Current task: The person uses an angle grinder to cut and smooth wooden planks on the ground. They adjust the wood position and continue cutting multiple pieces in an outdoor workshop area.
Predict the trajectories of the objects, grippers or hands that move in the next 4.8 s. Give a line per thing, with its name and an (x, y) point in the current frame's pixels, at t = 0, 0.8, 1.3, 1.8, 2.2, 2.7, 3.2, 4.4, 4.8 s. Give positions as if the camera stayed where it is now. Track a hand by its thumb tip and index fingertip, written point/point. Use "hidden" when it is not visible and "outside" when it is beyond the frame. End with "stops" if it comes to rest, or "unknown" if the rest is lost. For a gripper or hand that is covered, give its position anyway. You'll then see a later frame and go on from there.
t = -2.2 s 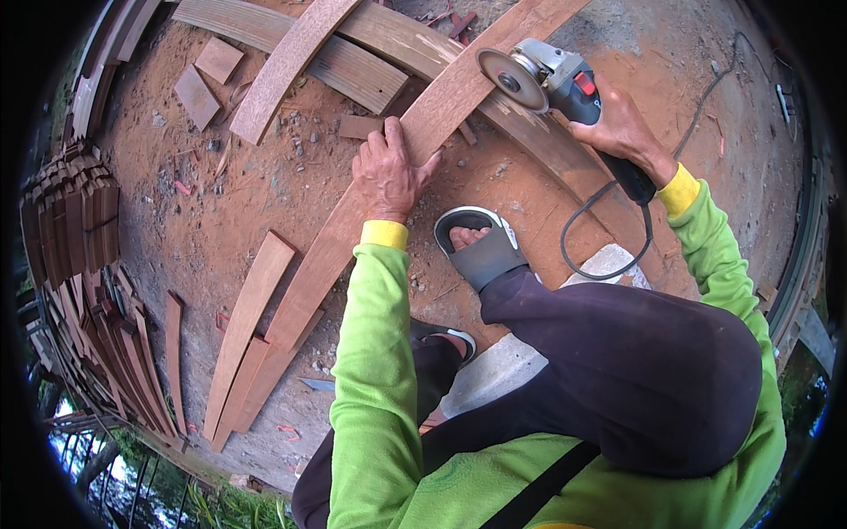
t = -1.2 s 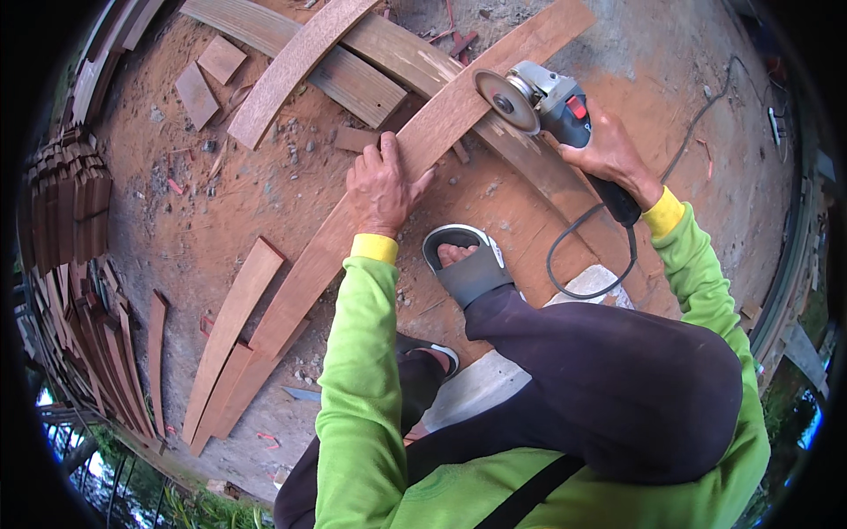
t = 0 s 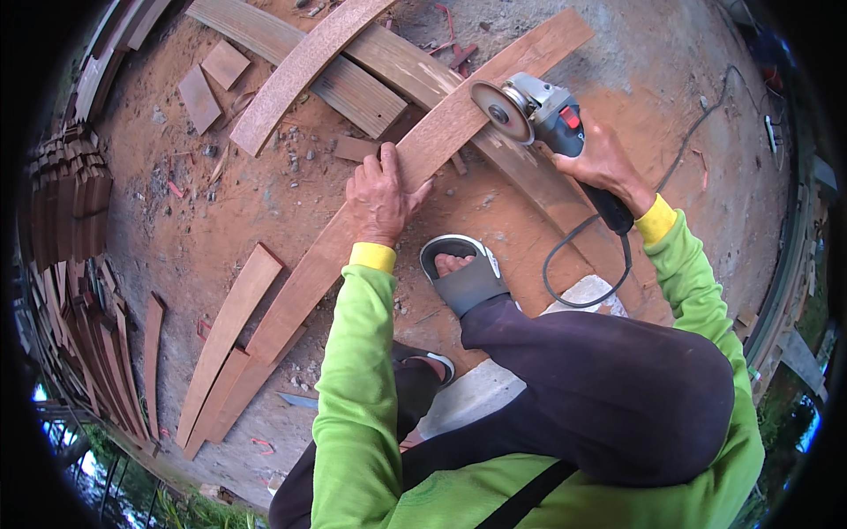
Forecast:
angle grinder: (553, 124) (553, 121) (549, 116) (552, 117) (551, 114) (550, 113) hidden (543, 101) (541, 97)

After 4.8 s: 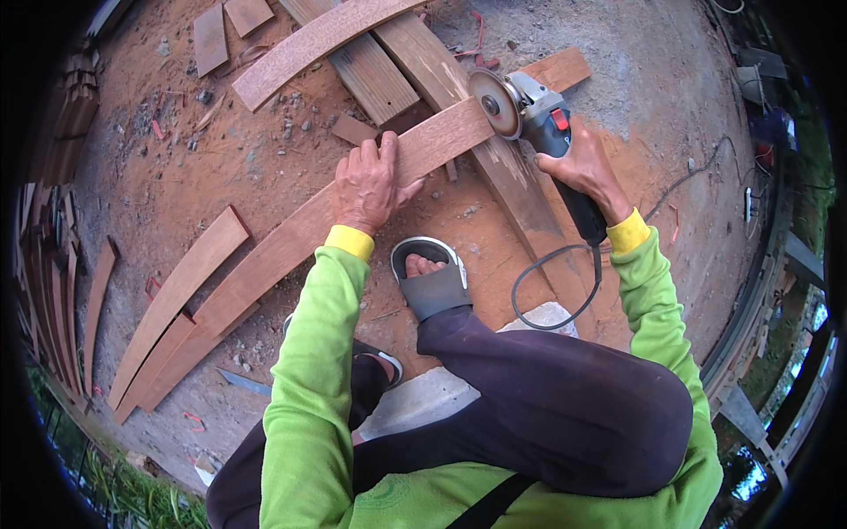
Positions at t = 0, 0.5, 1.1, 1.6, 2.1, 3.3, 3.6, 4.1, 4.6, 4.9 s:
angle grinder: (545, 127) (558, 123) (604, 141) (612, 148) stops
long reddish wooden plank: (323, 216) (321, 215) (314, 226) (340, 106) (436, 10) (437, 34) (437, 34) (405, 2) (402, 9) outside
pinkish wooden plank: (327, 30) (327, 30) (327, 30) (327, 30) (327, 30) (327, 30) outside outside outside outside
left hand: (414, 183)/(391, 135) (414, 184)/(388, 134) (303, 263)/(281, 219) (307, 174)/(279, 124) (323, 103)/(282, 53) (269, 132)/(250, 141) (263, 111)/(252, 104) (245, 75)/(254, 80) (250, 110)/(257, 111) (244, 92)/(249, 95)
right hand: (542, 155)/(566, 135) (548, 141)/(567, 121) (593, 148)/(600, 141) (600, 154)/(608, 149) (608, 158)/(615, 154) (602, 159)/(608, 154) stops

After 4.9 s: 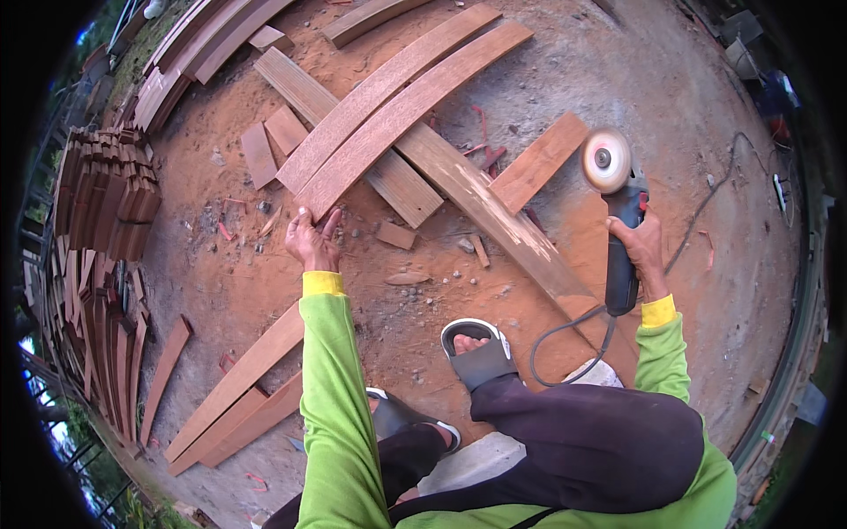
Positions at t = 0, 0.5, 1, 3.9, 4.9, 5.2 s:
long reddish wooden plank: (404, 110) (357, 177) stops
long reddish wooden plank: (258, 421) (258, 421) (258, 421) (256, 427) (396, 288) (422, 273)
short wooden offcut: (539, 163) (539, 163) (517, 168) hidden hidden hidden
left hand: (299, 206)/(304, 208) (449, 204)/(427, 195) (491, 215)/(470, 180) (300, 395)/(284, 386) (382, 331)/(353, 294) (397, 323)/(377, 287)
right hand: (612, 219)/(620, 209) (620, 216)/(629, 211) (627, 209)/(633, 201) (592, 216)/(601, 207) (619, 222)/(626, 221) (609, 227)/(618, 223)

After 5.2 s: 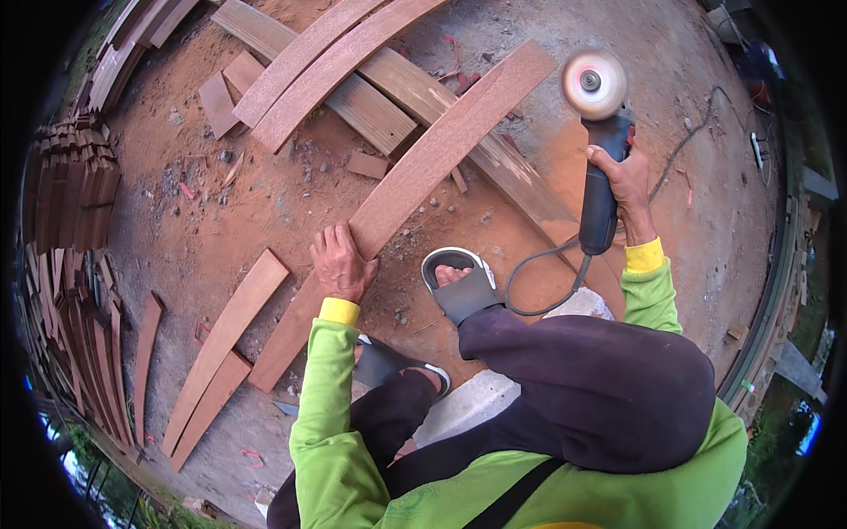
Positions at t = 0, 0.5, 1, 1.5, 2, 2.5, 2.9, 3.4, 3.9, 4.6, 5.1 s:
angle grinder: (605, 145) (593, 146) (573, 145) (565, 142) (559, 148) stops
long reddish wooden plank: (394, 201) (404, 184) stops
left hand: (370, 260)/(346, 224) (400, 210)/(383, 173) (399, 209)/(386, 177) (402, 208)/(387, 173) (413, 205)/(386, 171) stops
right hand: (590, 149)/(599, 147) (580, 153)/(591, 144) (563, 162)/(576, 144) (563, 164)/(575, 134) (560, 173)/(567, 135) (562, 172)/(573, 145) (563, 173)/(568, 132) stops

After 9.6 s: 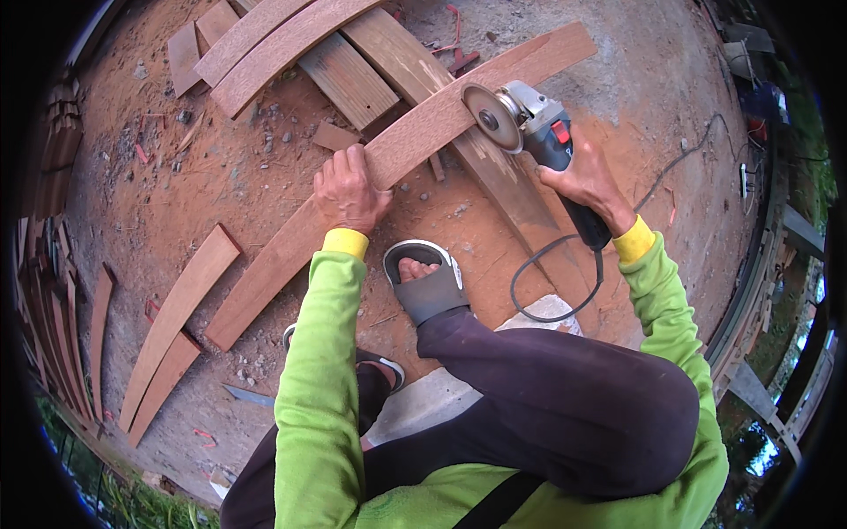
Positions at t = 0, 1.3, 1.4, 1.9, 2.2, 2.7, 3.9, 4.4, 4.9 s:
angle grinder: (545, 136) (544, 131) (542, 131) (542, 130) (542, 129) (540, 127) (539, 125) (538, 122) (537, 117)
right hand: (547, 167)/(560, 134) (543, 162)/(558, 132) (542, 161)/(557, 130) (543, 161)/(557, 128) (541, 159)/(558, 129) (539, 156)/(555, 129) (537, 153)/(556, 126) stops

